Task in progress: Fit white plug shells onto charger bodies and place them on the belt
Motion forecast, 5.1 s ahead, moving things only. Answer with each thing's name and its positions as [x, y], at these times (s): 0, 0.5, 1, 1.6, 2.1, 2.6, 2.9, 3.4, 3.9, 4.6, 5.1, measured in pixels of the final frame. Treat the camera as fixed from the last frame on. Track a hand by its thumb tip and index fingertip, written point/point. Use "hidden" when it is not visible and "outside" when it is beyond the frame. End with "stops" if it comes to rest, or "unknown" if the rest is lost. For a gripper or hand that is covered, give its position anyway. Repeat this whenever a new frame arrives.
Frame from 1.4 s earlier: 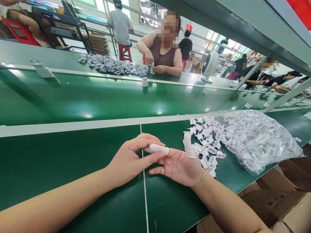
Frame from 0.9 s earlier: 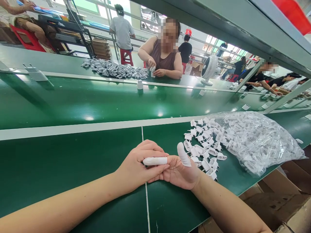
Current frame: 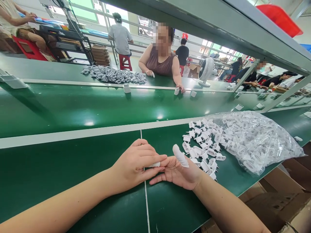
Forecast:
white two-pin plug shell: hidden hidden hidden hidden hidden hidden hidden [172, 149] [165, 145] [163, 150] [161, 155]
left hand: [161, 164]/[169, 162] [159, 162]/[166, 149] [158, 158]/[162, 147] [159, 158]/[160, 148] [183, 126]/[177, 121] unknown
right hand: [176, 141]/[153, 171] [165, 148]/[156, 154] [182, 137]/[181, 133] [184, 148]/[181, 141] [171, 158]/[175, 142] [161, 166]/[164, 148] [168, 162]/[167, 150] [173, 149]/[165, 143] [166, 149]/[166, 137] [167, 153]/[166, 150] [160, 156]/[159, 153]

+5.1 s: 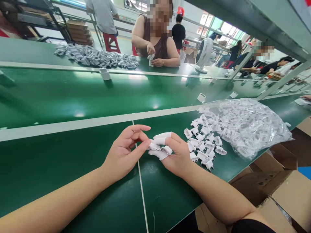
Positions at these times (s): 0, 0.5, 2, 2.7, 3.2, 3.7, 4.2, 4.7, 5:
white charger body: [202, 98] [202, 98] [144, 136] [142, 154] [144, 155] [136, 159] [135, 160] [131, 161] [130, 165]
white two-pin plug shell: [155, 147] [145, 160] [164, 135] [153, 142] [152, 149] [141, 156] [144, 154] [143, 156] [142, 162]
left hand: [150, 139]/[150, 129] [158, 108]/[151, 105] [150, 135]/[146, 123] [149, 158]/[150, 151] [149, 160]/[151, 154] [149, 160]/[150, 156] [150, 160]/[149, 157] [134, 162]/[147, 147] [131, 156]/[148, 150]
right hand: [154, 148]/[153, 144] [150, 164]/[144, 157] [164, 139]/[163, 132] [155, 147]/[155, 139] [155, 149]/[154, 143] [146, 153]/[143, 152] [150, 153]/[146, 151] [149, 155]/[147, 148] [148, 159]/[147, 155]

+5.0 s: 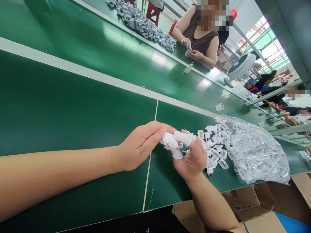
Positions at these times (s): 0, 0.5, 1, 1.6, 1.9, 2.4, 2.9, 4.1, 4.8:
white charger body: [166, 138] [171, 136] [174, 143] [175, 146] [174, 145] [181, 138] [164, 79] hidden hidden
white charger body: [220, 107] [220, 107] [220, 107] [220, 107] [220, 107] [220, 107] [220, 107] [205, 96] [171, 137]
white two-pin plug shell: [169, 141] [174, 137] [178, 150] [176, 154] [176, 149] [179, 136] [163, 73] outside outside
white two-pin plug shell: hidden hidden hidden hidden hidden hidden [179, 139] [196, 126] [179, 130]
left hand: [165, 131]/[176, 133] [163, 134]/[180, 129] [162, 146]/[187, 135] [164, 142]/[187, 139] [167, 136]/[185, 137] [168, 143]/[179, 132] [154, 89]/[149, 81] [178, 98]/[178, 91] [168, 143]/[168, 136]
right hand: [172, 141]/[178, 137] [175, 142]/[183, 133] [177, 148]/[188, 139] [177, 147]/[185, 142] [177, 149]/[187, 140] [176, 143]/[183, 134] [183, 141]/[184, 134] [207, 127]/[199, 124] [180, 133]/[179, 130]

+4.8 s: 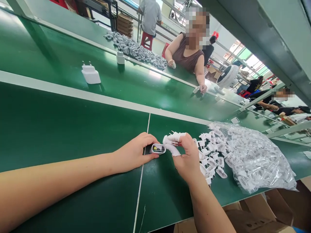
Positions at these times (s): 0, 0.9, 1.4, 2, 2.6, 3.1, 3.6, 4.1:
white charger body: [157, 149] [151, 148] [152, 149] [156, 145] [155, 147] [150, 158] [150, 154] [154, 153]
white two-pin plug shell: [168, 140] [161, 147] [160, 147] [161, 142] [159, 157] [149, 166] [151, 162] [157, 142]
left hand: [160, 155]/[160, 147] [158, 154]/[160, 151] [159, 153]/[158, 152] [157, 149]/[161, 143] [149, 154]/[163, 139] [154, 146]/[166, 139] [143, 135]/[164, 138] [142, 118]/[168, 155]
right hand: [170, 144]/[168, 141] [163, 146]/[159, 148] [164, 147]/[159, 149] [159, 150]/[165, 136] [166, 151]/[162, 147] [160, 156]/[156, 152] [158, 157]/[154, 152] [160, 154]/[161, 141]

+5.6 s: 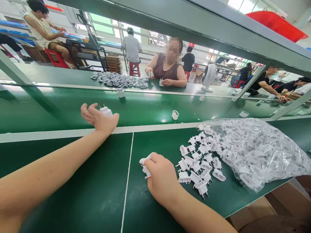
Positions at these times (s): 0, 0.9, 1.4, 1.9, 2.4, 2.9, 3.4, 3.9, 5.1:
white charger body: [107, 113] outside stops
white charger body: [175, 115] [160, 118] [128, 166] [119, 166] [115, 169] [112, 171] [107, 171] [99, 176] [80, 114]
white two-pin plug shell: [104, 109] outside stops
white two-pin plug shell: [145, 164] [155, 154] [93, 177] [61, 171] [47, 175] [29, 184] [52, 180] [26, 195] [77, 109]
left hand: [122, 114]/[106, 105] [164, 119]/[160, 115] [145, 165]/[150, 154] [143, 172]/[143, 169] [142, 172]/[142, 172] [142, 172]/[143, 172] [143, 171]/[142, 172] [142, 170]/[145, 169] [119, 129]/[104, 117]
right hand: [152, 173]/[141, 165] [152, 154]/[149, 148] [148, 157]/[149, 146] [143, 161]/[135, 160] [141, 163]/[132, 163] [141, 163]/[131, 164] [144, 163]/[135, 165] [141, 164]/[137, 149] [161, 163]/[153, 155]

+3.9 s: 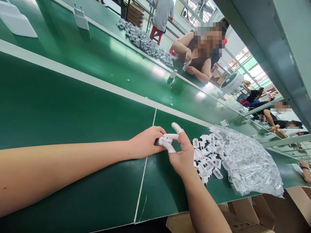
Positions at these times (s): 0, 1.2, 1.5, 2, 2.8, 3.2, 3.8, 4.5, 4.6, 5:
white charger body: [161, 141] [137, 70] [101, 51] [101, 51] [101, 51] [101, 51] [101, 51] hidden hidden hidden
white charger body: [224, 123] [224, 123] [224, 123] [224, 123] [224, 123] [224, 123] [224, 123] [188, 106] [187, 104] [174, 139]
white two-pin plug shell: [166, 140] [139, 63] [99, 40] [99, 40] [99, 40] [99, 40] [99, 40] hidden hidden hidden
white two-pin plug shell: hidden [176, 144] [168, 145] [171, 144] [169, 143] [170, 142] [185, 133] [194, 130] [194, 129] [192, 131]
left hand: [167, 147]/[167, 147] [148, 99]/[139, 82] [173, 156]/[172, 145] [166, 165]/[167, 148] [176, 142]/[167, 147] [175, 144]/[168, 146] [175, 145]/[172, 140] [192, 111]/[185, 103] [190, 109]/[186, 105] [174, 143]/[174, 134]
right hand: [168, 141]/[171, 128] [178, 147]/[175, 137] [172, 151]/[169, 139] unknown

